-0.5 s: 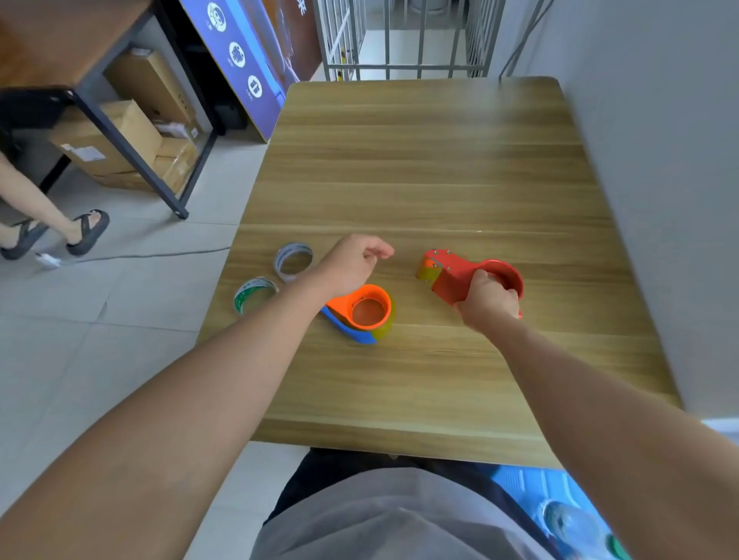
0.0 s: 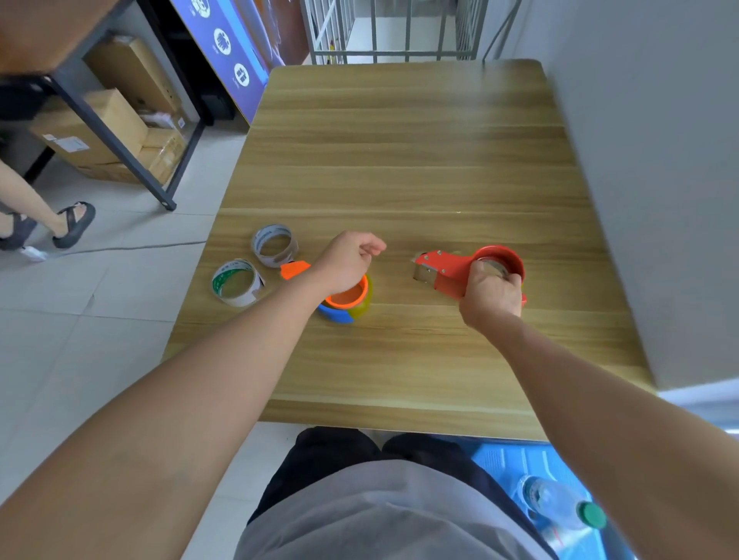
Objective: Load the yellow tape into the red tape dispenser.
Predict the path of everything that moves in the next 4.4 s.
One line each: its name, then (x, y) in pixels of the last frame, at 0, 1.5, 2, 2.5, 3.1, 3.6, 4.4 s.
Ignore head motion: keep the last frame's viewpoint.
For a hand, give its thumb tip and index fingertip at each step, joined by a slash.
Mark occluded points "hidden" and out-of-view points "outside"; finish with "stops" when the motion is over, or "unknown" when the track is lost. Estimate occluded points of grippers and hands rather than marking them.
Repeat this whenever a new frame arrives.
red tape dispenser with yellow tape: (466, 271) (441, 232) (429, 231) (428, 252) (441, 270) (437, 276) (430, 283)
left hand: (358, 255)/(380, 251) (373, 217)/(375, 205) (354, 236)/(364, 224) (391, 233)/(384, 233) (402, 271)/(409, 251) (407, 299)/(410, 282) (400, 302)/(390, 290)
right hand: (479, 294)/(476, 272) (450, 254)/(447, 205) (434, 256)/(444, 226) (418, 273)/(439, 260) (428, 289)/(443, 281) (438, 303)/(449, 282) (423, 264)/(448, 267)

